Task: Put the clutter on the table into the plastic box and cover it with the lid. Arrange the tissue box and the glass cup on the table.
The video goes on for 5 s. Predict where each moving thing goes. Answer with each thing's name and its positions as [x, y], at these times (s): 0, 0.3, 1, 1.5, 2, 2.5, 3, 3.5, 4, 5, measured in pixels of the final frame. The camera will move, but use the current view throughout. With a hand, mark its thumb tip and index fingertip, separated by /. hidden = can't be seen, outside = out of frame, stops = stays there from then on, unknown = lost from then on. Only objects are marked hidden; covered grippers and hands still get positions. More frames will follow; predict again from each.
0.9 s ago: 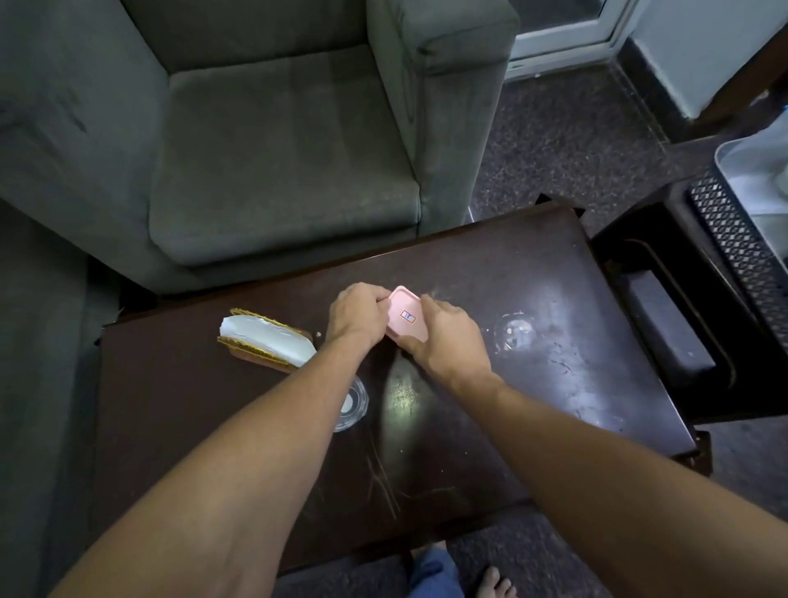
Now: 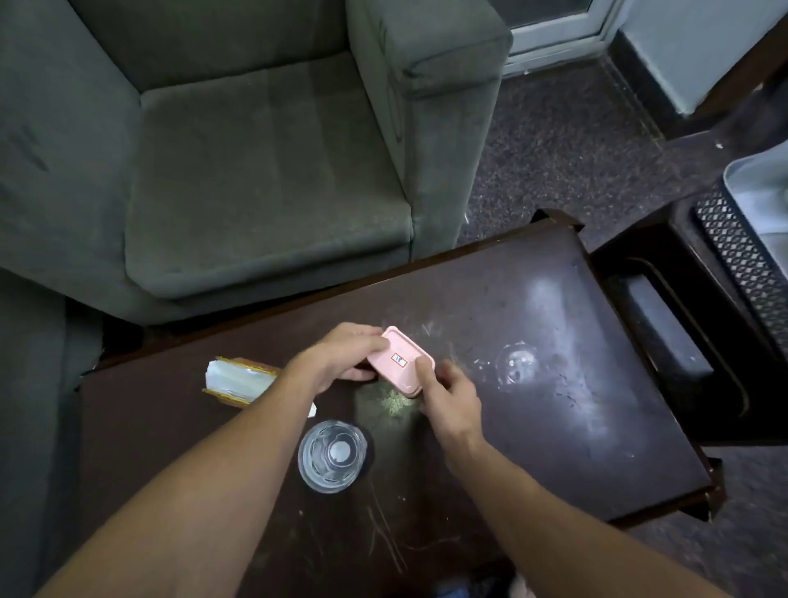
small plastic box with pink lid: [399, 361] [422, 355] outside [754, 234] [759, 236] [767, 233] [775, 227] [775, 227] hidden hidden
left hand: [384, 346]/[392, 337] [414, 341]/[420, 340] outside [787, 196]/[772, 211] [787, 195]/[778, 209] outside/[766, 205] [732, 137]/[702, 161] [300, 269]/[309, 250] [206, 399]/[206, 406] [214, 402]/[224, 365]
right hand: [418, 358]/[424, 363] [443, 356]/[444, 371] outside outside/[783, 263] outside outside [742, 211]/[723, 205] [365, 297]/[367, 271] [288, 386]/[286, 359] [264, 413]/[249, 389]

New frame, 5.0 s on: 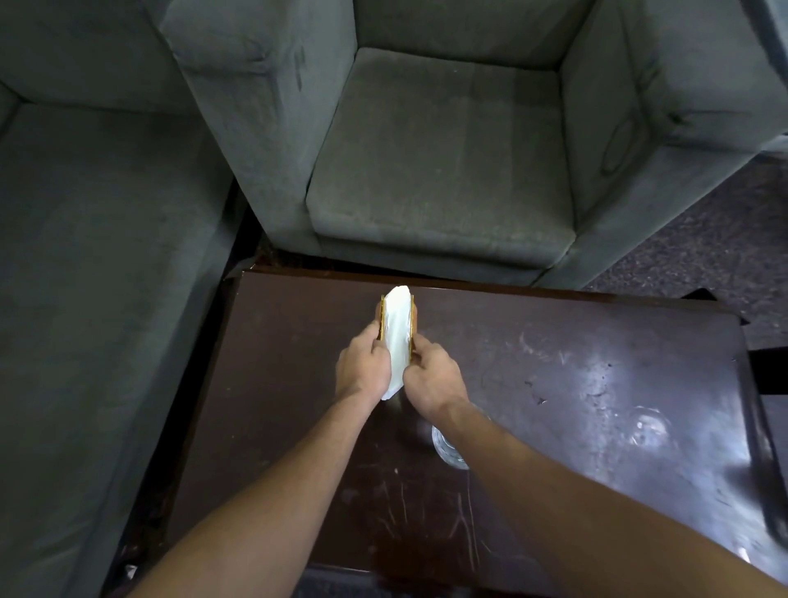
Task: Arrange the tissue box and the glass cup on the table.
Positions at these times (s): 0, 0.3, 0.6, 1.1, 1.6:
clear glass cup: [452, 445] [452, 445] [452, 445] [471, 428] [513, 357]
left hand: [374, 344]/[385, 315] [352, 386]/[347, 364] [433, 488]/[416, 422] [467, 464]/[453, 399] [502, 390]/[495, 333]
right hand: [417, 373]/[401, 345] [482, 355]/[479, 341] [533, 461]/[496, 413] [475, 461]/[472, 400] [510, 393]/[515, 337]

